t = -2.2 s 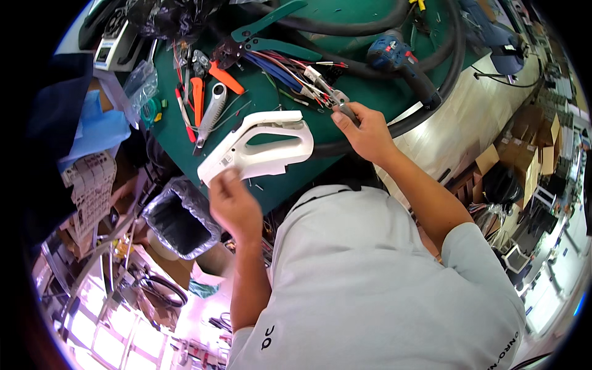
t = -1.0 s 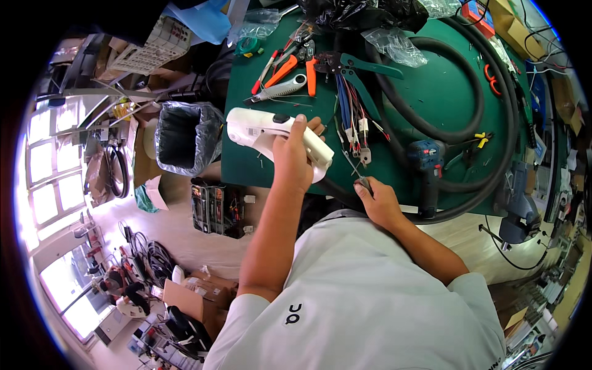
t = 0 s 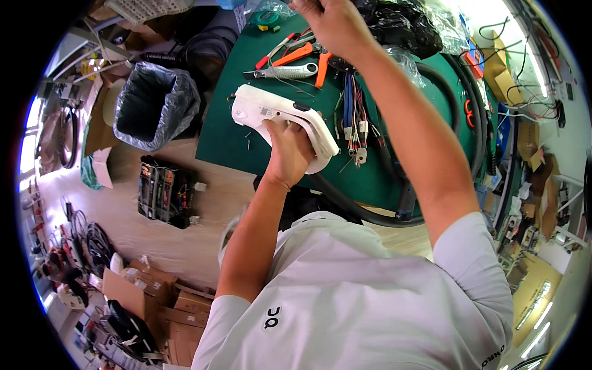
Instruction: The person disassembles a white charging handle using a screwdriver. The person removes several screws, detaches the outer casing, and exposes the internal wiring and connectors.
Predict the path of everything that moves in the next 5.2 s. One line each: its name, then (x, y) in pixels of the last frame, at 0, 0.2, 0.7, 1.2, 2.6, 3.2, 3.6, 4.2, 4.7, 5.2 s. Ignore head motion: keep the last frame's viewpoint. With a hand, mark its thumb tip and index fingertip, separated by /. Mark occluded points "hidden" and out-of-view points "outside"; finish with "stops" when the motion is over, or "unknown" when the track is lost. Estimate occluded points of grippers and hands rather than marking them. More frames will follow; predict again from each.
gray screwdriver with red cap: (316, 87) (292, 57) (291, 68) (291, 66) (354, 114) (336, 102) (307, 103) stops
left hand: (260, 117)/(312, 107) (263, 121)/(321, 113) (265, 119)/(322, 113) (268, 120)/(323, 115) (330, 127)/(321, 122) (325, 128)/(319, 124) (327, 142)/(319, 128) (333, 145)/(318, 121) stops
right hand: (296, 10)/(305, 19) (276, 66)/(285, 69) (278, 75)/(283, 78) (279, 74)/(285, 75) (346, 117)/(351, 123) (335, 112)/(340, 106) (327, 105)/(324, 108) (291, 95)/(291, 122) (290, 96)/(295, 122) (290, 99)/(300, 123)

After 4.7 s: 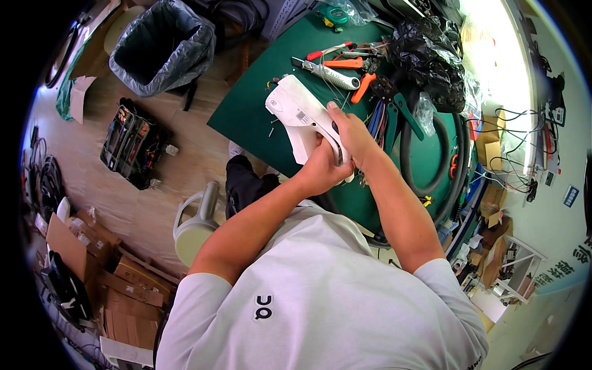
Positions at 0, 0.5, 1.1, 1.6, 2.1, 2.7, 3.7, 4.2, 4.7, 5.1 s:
left hand: (352, 165)/(345, 134) (355, 164)/(345, 132) (356, 163)/(347, 131) (352, 165)/(344, 133) (354, 167)/(345, 132) (344, 165)/(348, 137) (336, 129)/(347, 138) (330, 123)/(340, 145) stops
right hand: (331, 103)/(321, 126) (327, 103)/(322, 128) (330, 104)/(321, 127) (333, 103)/(319, 129) (330, 106)/(321, 133) (348, 128)/(346, 129) (334, 158)/(350, 153) (329, 154)/(343, 152) (333, 161)/(347, 158) (334, 164)/(350, 160)

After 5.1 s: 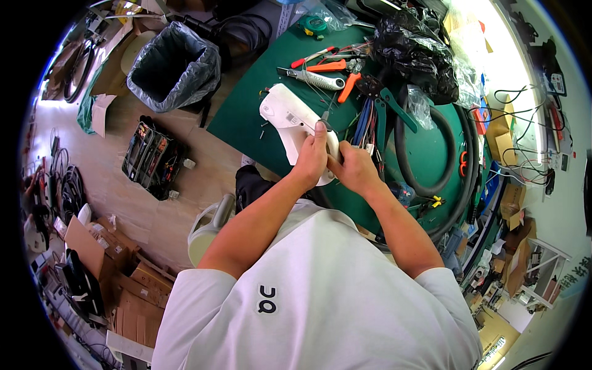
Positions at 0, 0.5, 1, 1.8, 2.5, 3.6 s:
white charging handle: (295, 123) (308, 128) (352, 121) (402, 215) (403, 254) (315, 138)
left hand: (317, 121)/(335, 142) (302, 136)/(296, 139) (344, 141)/(356, 116) (399, 274)/(431, 245) (391, 301)/(435, 277) (312, 161)/(328, 141)
right hand: (323, 161)/(341, 158) (331, 159)/(343, 160) (399, 166)/(388, 164) (445, 244)/(436, 219) (440, 264)/(427, 237) (388, 214)/(383, 213)

